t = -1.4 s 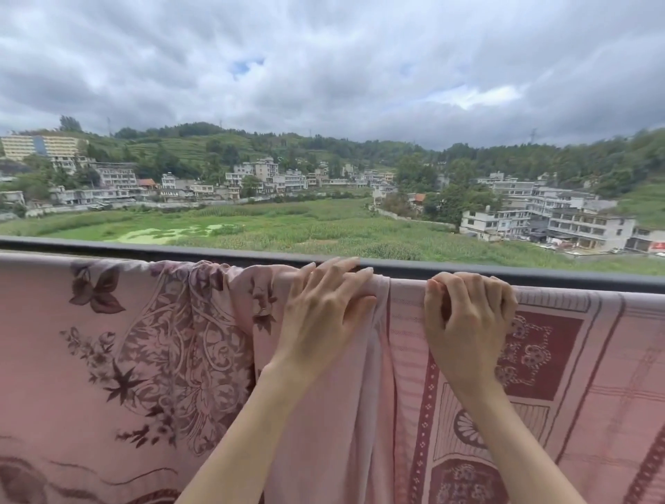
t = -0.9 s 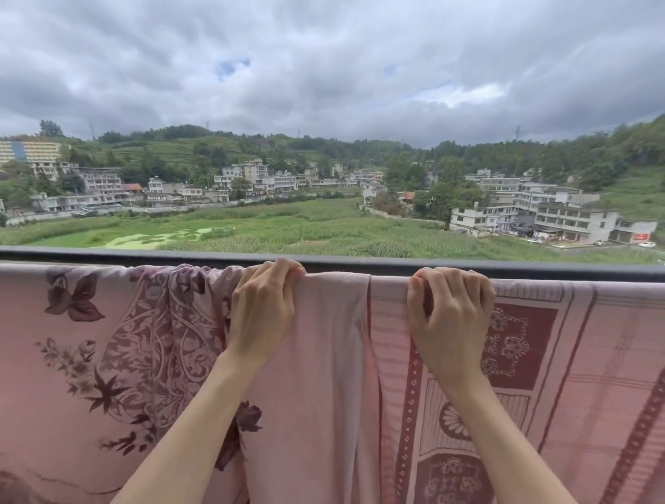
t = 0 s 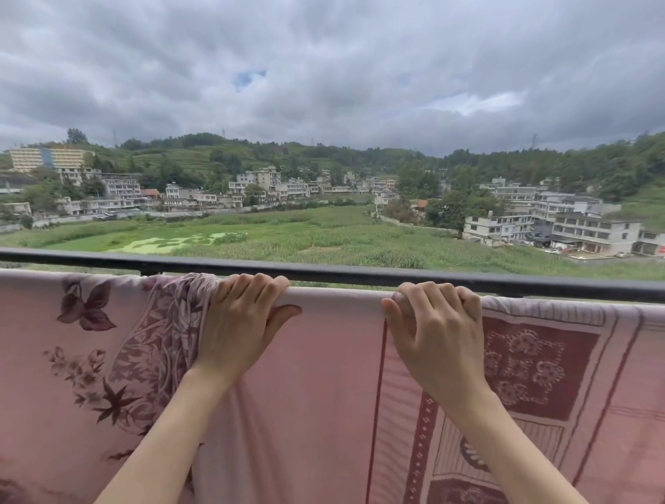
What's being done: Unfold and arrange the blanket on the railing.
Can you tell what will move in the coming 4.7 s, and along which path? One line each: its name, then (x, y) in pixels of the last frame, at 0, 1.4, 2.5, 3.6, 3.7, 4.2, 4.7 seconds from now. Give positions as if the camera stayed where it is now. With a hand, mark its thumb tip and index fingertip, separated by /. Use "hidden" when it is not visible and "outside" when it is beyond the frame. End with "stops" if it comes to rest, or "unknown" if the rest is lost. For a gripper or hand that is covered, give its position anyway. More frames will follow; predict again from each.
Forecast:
pink patterned blanket: (322, 395) (234, 459) (275, 457) (68, 437) (91, 444) (129, 430) (101, 397)
left hand: (297, 299)/(281, 284) (234, 327)/(252, 318) (223, 316)/(246, 303) outside/(25, 320) outside/(32, 321) (103, 310)/(130, 290) (73, 287)/(95, 285)
right hand: (391, 296)/(401, 295) (329, 311)/(337, 349) (394, 304)/(394, 341) (177, 314)/(214, 331) (215, 317)/(241, 337) (150, 329)/(183, 313) (107, 297)/(140, 294)

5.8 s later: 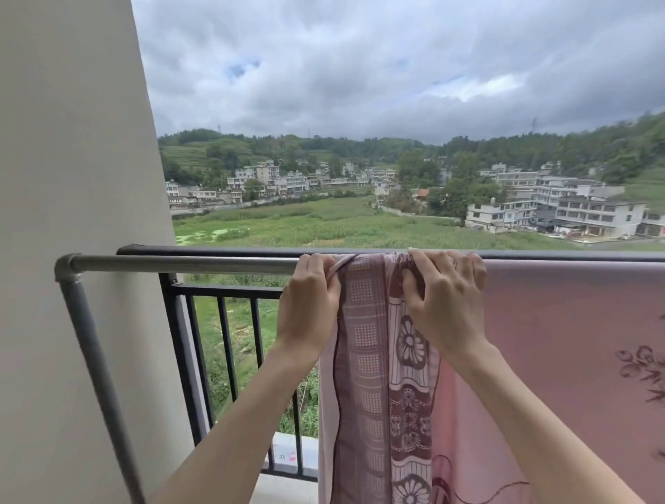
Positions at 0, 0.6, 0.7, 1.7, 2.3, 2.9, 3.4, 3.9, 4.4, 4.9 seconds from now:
pink patterned blanket: (468, 416) (434, 359) (420, 355) (557, 304) outside outside outside (606, 425) (570, 492) outside
left hand: (336, 268)/(334, 260) (264, 235)/(268, 243) (274, 254)/(268, 264) (410, 199)/(419, 213) (501, 214)/(503, 225) (569, 249)/(565, 258) (593, 415)/(590, 437) outside outside outside
right hand: (405, 274)/(413, 255) (350, 264)/(353, 242) (341, 264)/(343, 242) (502, 209)/(487, 213) (604, 238)/(585, 215) outside outside outside/(664, 475) outside outside

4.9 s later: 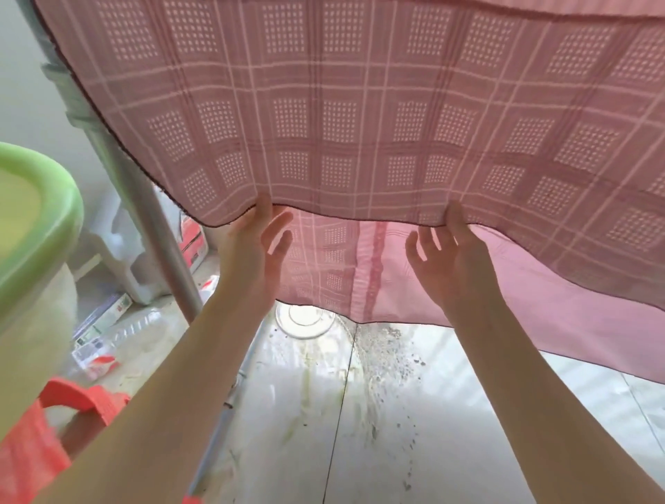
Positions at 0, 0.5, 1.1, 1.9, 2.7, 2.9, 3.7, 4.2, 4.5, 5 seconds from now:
pink patterned blanket: (374, 135) (372, 148) (391, 149) (385, 165) (381, 163) (379, 157) (410, 155) (415, 151) (418, 150) (399, 151)
left hand: (267, 195)/(274, 200) (275, 256)/(280, 261) (296, 273)/(296, 265) (242, 260)/(251, 250) (245, 266)/(240, 257) (240, 262)/(241, 255) (257, 260)/(243, 254) (263, 265)/(231, 268) (261, 257)/(243, 234) (217, 248)/(236, 235)
right hand: (442, 203)/(443, 204) (428, 270)/(425, 272) (435, 277)/(429, 282) (438, 285)/(435, 282) (417, 293)/(425, 290) (424, 295)/(426, 293) (477, 299)/(467, 288) (477, 298)/(473, 291) (471, 300)/(470, 295) (471, 293)/(470, 292)

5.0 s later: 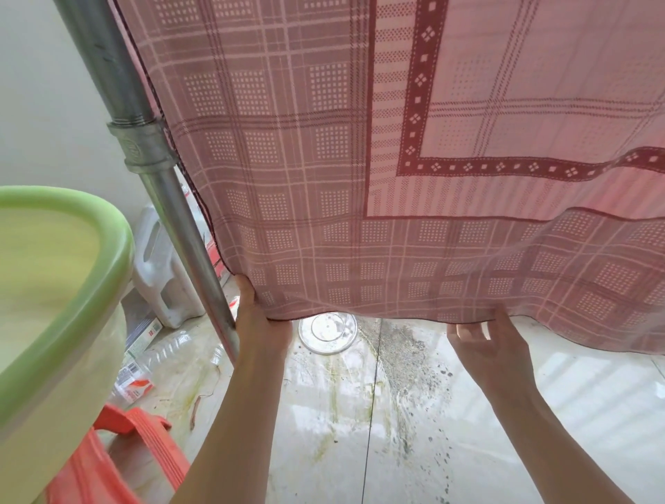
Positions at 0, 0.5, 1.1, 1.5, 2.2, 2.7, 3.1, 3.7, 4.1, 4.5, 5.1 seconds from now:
pink patterned blanket: (410, 166) (409, 192) (515, 171) (515, 171) outside outside outside outside stops
left hand: (244, 269)/(261, 256) (279, 313)/(295, 293) (419, 345)/(420, 349) (655, 380)/(648, 377) outside (658, 336)/(662, 335) outside outside outside outside outside
right hand: (493, 298)/(492, 298) (448, 327)/(463, 309) (654, 368)/(601, 360) outside outside outside outside outside outside outside outside

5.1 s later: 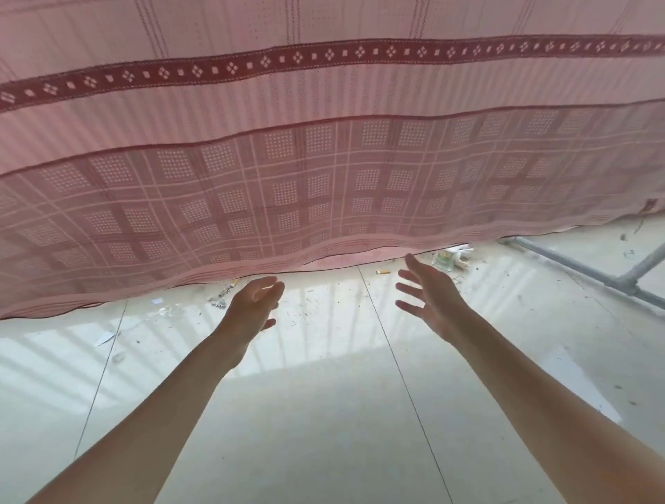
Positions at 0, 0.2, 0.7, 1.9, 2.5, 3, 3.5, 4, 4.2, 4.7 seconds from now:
pink patterned blanket: (317, 130) (317, 130) (361, 156) (371, 152) (345, 165) stops
left hand: (281, 284)/(279, 278) (315, 262)/(312, 265) (308, 263)/(306, 265) (305, 253)/(300, 251) (313, 300)/(316, 301) outside/(493, 21) unknown
right hand: (402, 257)/(401, 261) (460, 230)/(441, 247) (443, 244)/(444, 244) (424, 231)/(429, 226) (456, 291)/(450, 297) unknown

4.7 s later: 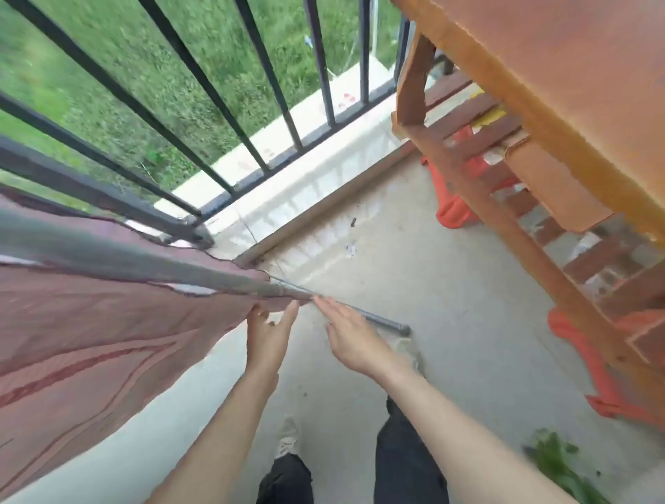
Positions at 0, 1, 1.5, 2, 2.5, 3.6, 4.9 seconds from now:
pink patterned blanket: (99, 343) (134, 342) (191, 334) (186, 361) (194, 323) (203, 356) (184, 322)
left hand: (296, 301)/(277, 299) (275, 306)/(288, 311) (293, 285)/(301, 280) (292, 292)/(301, 294) (297, 274)/(308, 287) (293, 289)/(306, 296) (313, 294)/(304, 285)
right hand: (331, 320)/(317, 292) (252, 275)/(248, 282) (288, 275)/(299, 278) (303, 271)/(298, 275) (312, 293)/(294, 293) (315, 305)/(311, 303) (331, 267)/(330, 282)

